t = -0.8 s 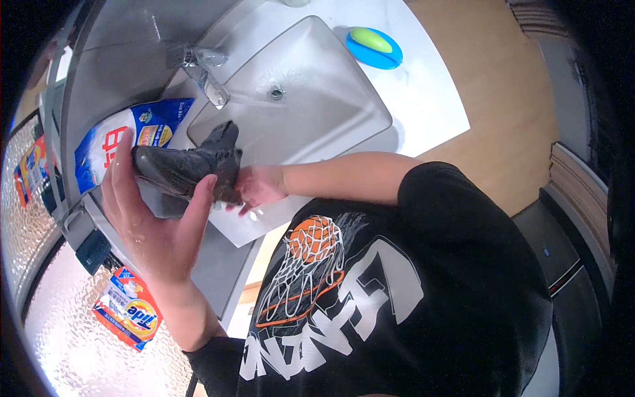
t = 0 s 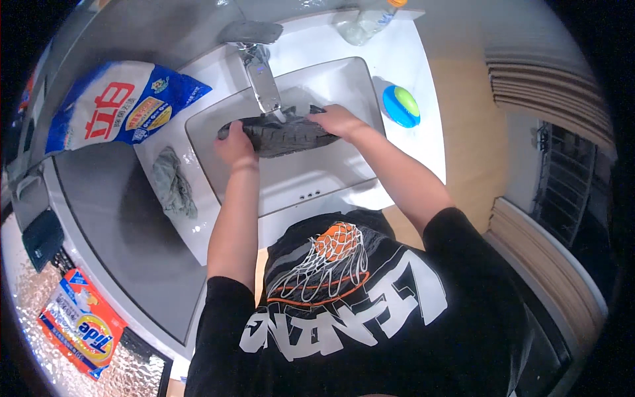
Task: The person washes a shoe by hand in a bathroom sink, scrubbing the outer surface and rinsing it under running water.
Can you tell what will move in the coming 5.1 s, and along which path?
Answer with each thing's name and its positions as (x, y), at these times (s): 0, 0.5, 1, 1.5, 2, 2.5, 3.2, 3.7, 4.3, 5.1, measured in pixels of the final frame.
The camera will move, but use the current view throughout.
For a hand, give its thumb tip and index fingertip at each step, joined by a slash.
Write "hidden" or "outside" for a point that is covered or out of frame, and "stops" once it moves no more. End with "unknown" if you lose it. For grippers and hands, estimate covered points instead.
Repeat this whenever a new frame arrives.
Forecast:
dark gray shoe: (281, 135) (327, 127) (336, 114) (317, 109) (323, 110) (312, 109) (292, 109) (268, 119) (268, 140) (251, 185)
chrome faucet lever: (253, 32) (253, 32) (253, 32) (253, 32) (253, 32) (253, 32) (253, 32) (253, 32) (281, 20) (299, 34)
left hand: (237, 123)/(232, 125) (280, 96)/(283, 105) (312, 94)/(291, 78) (287, 98)/(275, 82) (292, 97)/(282, 85) (287, 101)/(271, 83) (266, 108)/(237, 91) (252, 122)/(220, 111) (255, 144)/(236, 135) (236, 196)/(214, 188)
right hand: (308, 119)/(318, 124) (365, 112)/(354, 125) (387, 110)/(363, 118) (364, 107)/(345, 115) (371, 111)/(351, 119) (362, 108)/(344, 117) (351, 96)/(333, 111) (318, 92)/(336, 67) (302, 74)/(309, 32) (302, 139)/(290, 119)

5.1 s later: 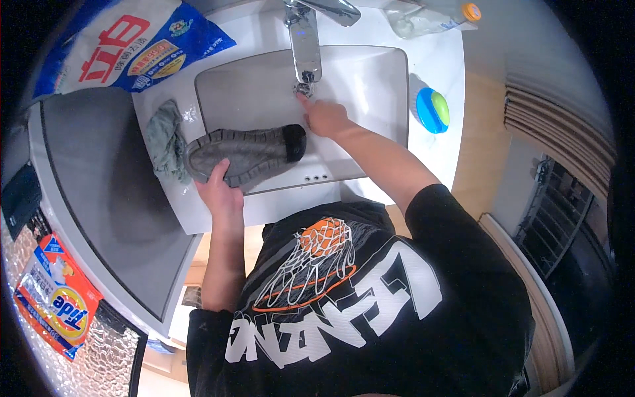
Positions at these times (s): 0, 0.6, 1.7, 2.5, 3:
dark gray shoe: (245, 154) (244, 157) (241, 155) (304, 86) (297, 82)
chrome faucet lever: (332, 8) (332, 8) (332, 8) outside outside
left hand: (226, 162)/(206, 150) (226, 166)/(206, 155) (221, 163)/(205, 151) (275, 111)/(253, 82) (285, 126)/(267, 96)
right hand: (308, 118)/(301, 95) (308, 117)/(309, 89) (295, 110)/(300, 97) outside/(316, 16) (407, 139)/(392, 140)

